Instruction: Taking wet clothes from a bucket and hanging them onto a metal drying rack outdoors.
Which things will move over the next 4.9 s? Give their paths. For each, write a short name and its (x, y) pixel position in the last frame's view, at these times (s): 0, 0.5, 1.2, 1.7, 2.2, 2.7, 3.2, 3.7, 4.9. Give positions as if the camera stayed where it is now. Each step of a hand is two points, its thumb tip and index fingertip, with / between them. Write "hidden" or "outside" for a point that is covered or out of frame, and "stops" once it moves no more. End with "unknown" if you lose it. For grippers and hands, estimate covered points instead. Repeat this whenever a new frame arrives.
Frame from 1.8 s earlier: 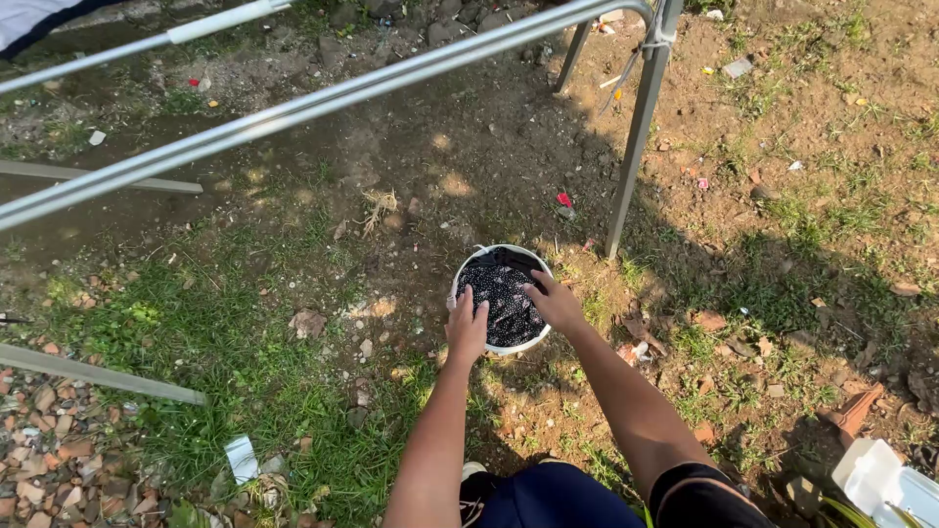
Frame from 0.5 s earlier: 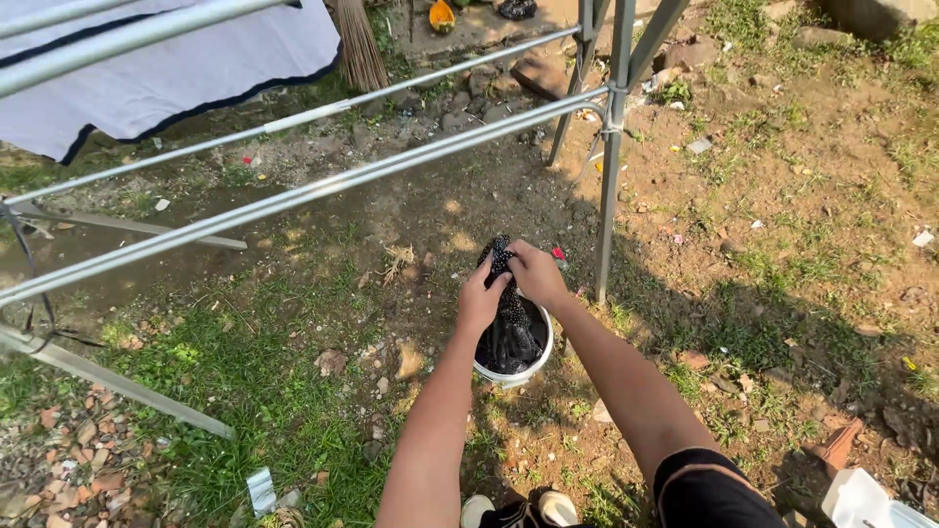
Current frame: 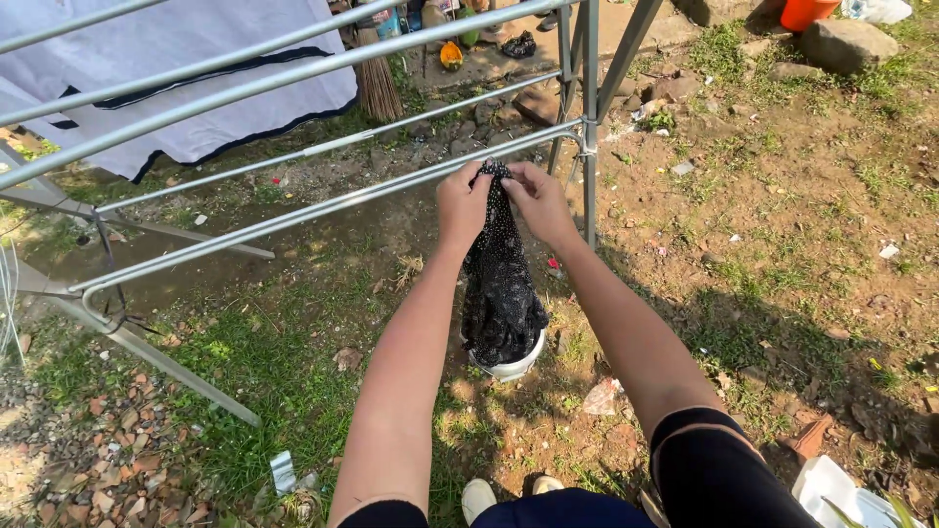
black floral dotted garment: (500, 276) (492, 251) (522, 266) (557, 215) (602, 243) (634, 240) (645, 225) (694, 168) outside
left hand: (487, 173)/(487, 164) (439, 106)/(445, 102) (525, 183)/(523, 167) (544, 218)/(535, 219) (564, 133)/(566, 128) (582, 156)/(586, 146) (600, 124)/(605, 118) (677, 71)/(677, 63) outside
right hand: (504, 183)/(502, 175) (520, 278)/(530, 276) (545, 186)/(534, 175) (628, 124)/(628, 102) (700, 165)/(700, 160) (736, 146)/(748, 136) (758, 129)/(773, 122) (810, 77)/(820, 70) outside

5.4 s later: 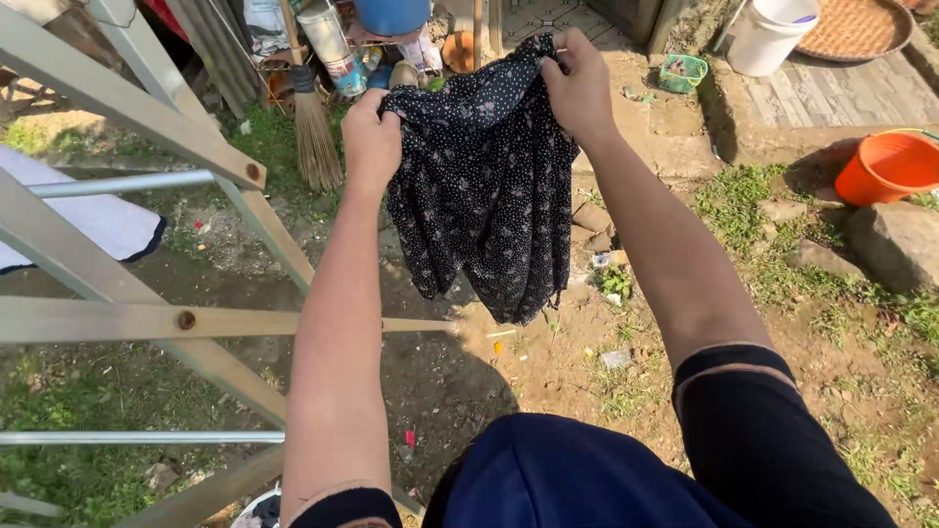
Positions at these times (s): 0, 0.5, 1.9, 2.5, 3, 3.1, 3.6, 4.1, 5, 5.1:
black floral dotted garment: (481, 183) (416, 57) outside outside (183, 5) (180, 6) outside outside outside outside
left hand: (390, 110)/(396, 95) (317, 13)/(318, 5) outside (166, 17)/(135, 33) (156, 21)/(145, 41) (177, 29)/(155, 43) outside/(144, 6) outside outside outside
right hand: (541, 65)/(546, 55) outside outside outside outside outside outside outside outside outside

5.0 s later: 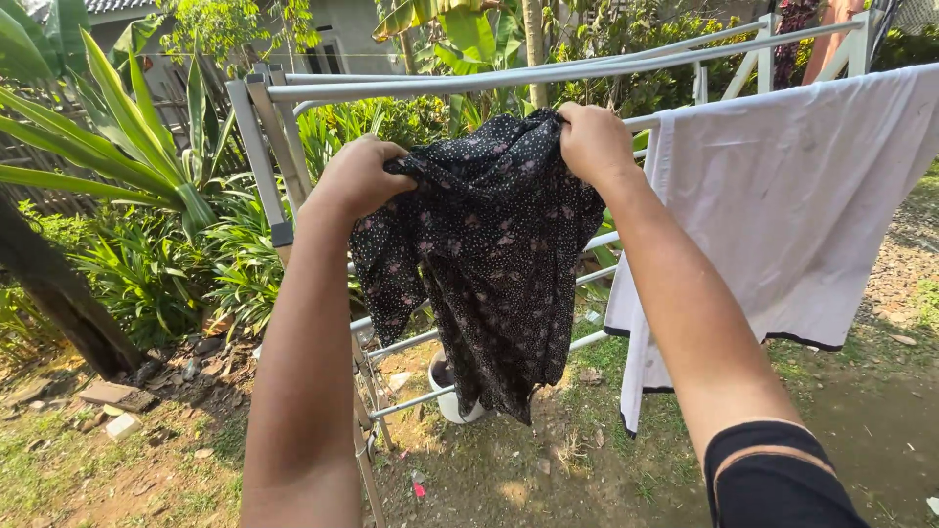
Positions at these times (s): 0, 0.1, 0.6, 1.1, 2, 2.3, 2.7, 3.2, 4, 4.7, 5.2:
black floral dotted garment: (491, 249) (489, 257) (495, 271) (505, 298) (518, 293) (513, 288) (497, 282) (460, 298) (471, 275) (482, 283) (477, 295)
left hand: (410, 186)/(406, 156) (406, 180)/(409, 160) (360, 110)/(362, 102) (408, 170)/(410, 149) (405, 177)/(397, 169) (418, 203)/(395, 201) (412, 190)/(404, 202) (320, 153)/(307, 176) (347, 153)/(344, 155) (364, 189)/(358, 172) (341, 195)/(344, 182)
right hand: (567, 121)/(558, 114) (569, 126)/(564, 120) (577, 86)/(575, 76) (567, 119)/(566, 118) (554, 143)/(580, 119) (593, 138)/(603, 116) (578, 141)/(578, 151) (585, 127)/(605, 103) (588, 133)/(607, 122) (571, 146)/(561, 124) (572, 151)/(557, 141)

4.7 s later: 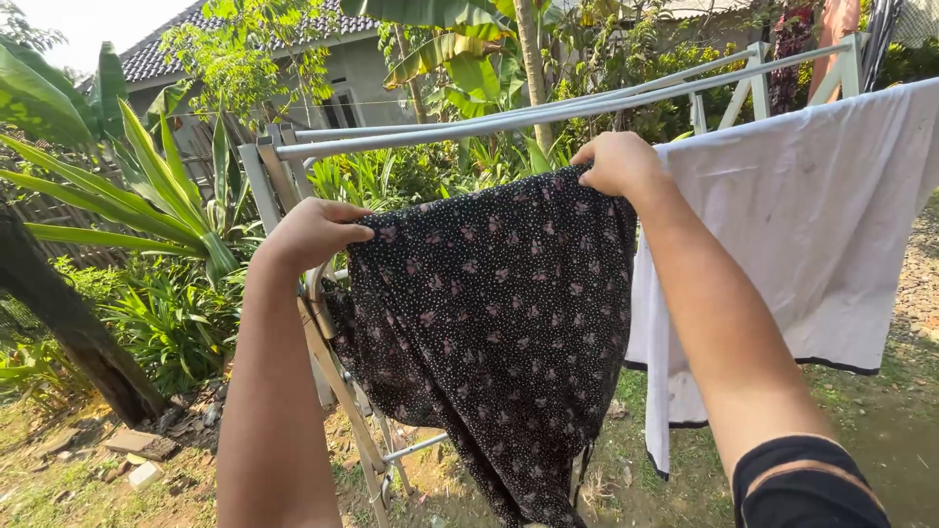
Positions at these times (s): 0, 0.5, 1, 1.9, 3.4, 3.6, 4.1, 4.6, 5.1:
black floral dotted garment: (491, 330) (488, 341) (483, 357) (483, 357) (483, 357) (483, 357) hidden hidden hidden
left hand: (368, 237)/(365, 218) (349, 240)/(353, 226) (344, 263)/(346, 257) (195, 324)/(223, 298) outside outside (5, 364)/(39, 370) (126, 281)/(151, 290) (224, 235)/(247, 244)
right hand: (584, 186)/(573, 163) (586, 190)/(570, 179) (554, 219)/(547, 211) (494, 250)/(484, 225) (38, 364)/(53, 357) (70, 359)/(84, 353) (156, 324)/(172, 324) (213, 269)/(229, 271) (280, 239)/(297, 243)

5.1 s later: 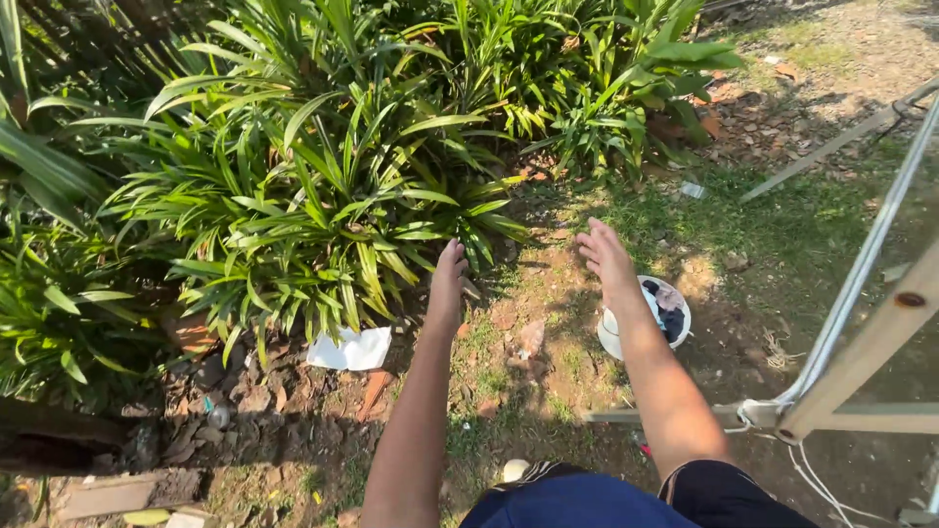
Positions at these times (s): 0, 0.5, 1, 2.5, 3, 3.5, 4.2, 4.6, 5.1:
dark gray leggings: (663, 317) (663, 317) (663, 317) (663, 317) (663, 317) (663, 317) (663, 317) (678, 332) (738, 267)
left hand: (450, 251)/(454, 243) (496, 117)/(506, 128) (576, 71)/(587, 87) (823, 161)/(821, 189) (766, 217)/(761, 236) (719, 277)/(713, 290) (706, 309)/(705, 320) (715, 300)/(713, 312) (744, 272)/(748, 285)
right hand: (597, 229)/(590, 219) (607, 132)/(612, 132) (676, 118)/(688, 123) (790, 228)/(793, 250) (729, 255)/(725, 271) (685, 312)/(681, 323) (690, 326)/(699, 336) (692, 322)/(693, 326) (759, 290)/(757, 294)

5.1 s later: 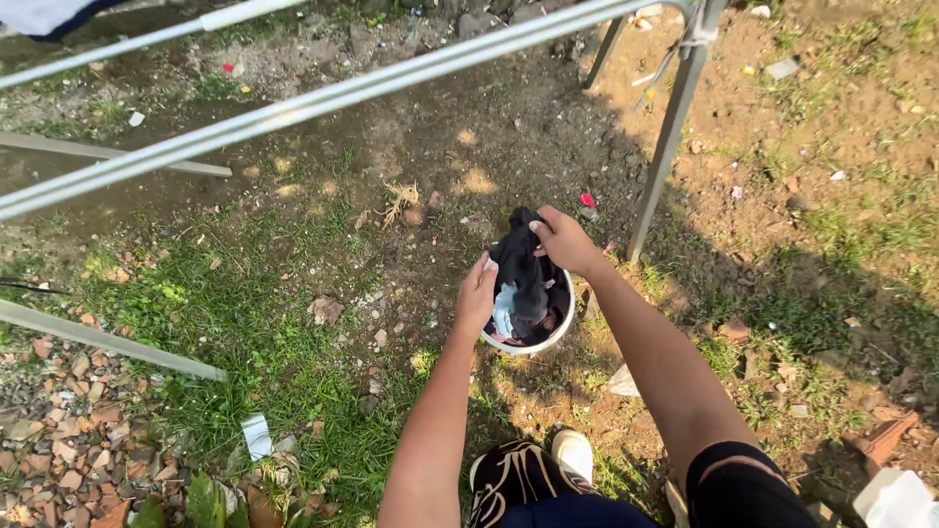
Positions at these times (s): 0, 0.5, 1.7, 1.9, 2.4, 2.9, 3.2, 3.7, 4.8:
dark gray leggings: (521, 268) (615, 167) (811, 218) (848, 128) (835, 63) (811, 112) (889, 205) (903, 101) hidden
left hand: (493, 266)/(487, 255) (564, 234)/(548, 200) (643, 39)/(596, 25) (639, 115)/(548, 62) outside (601, 68)/(571, 66) outside outside outside
right hand: (531, 224)/(529, 225) outside (665, 109)/(630, 77) outside outside outside outside outside unknown

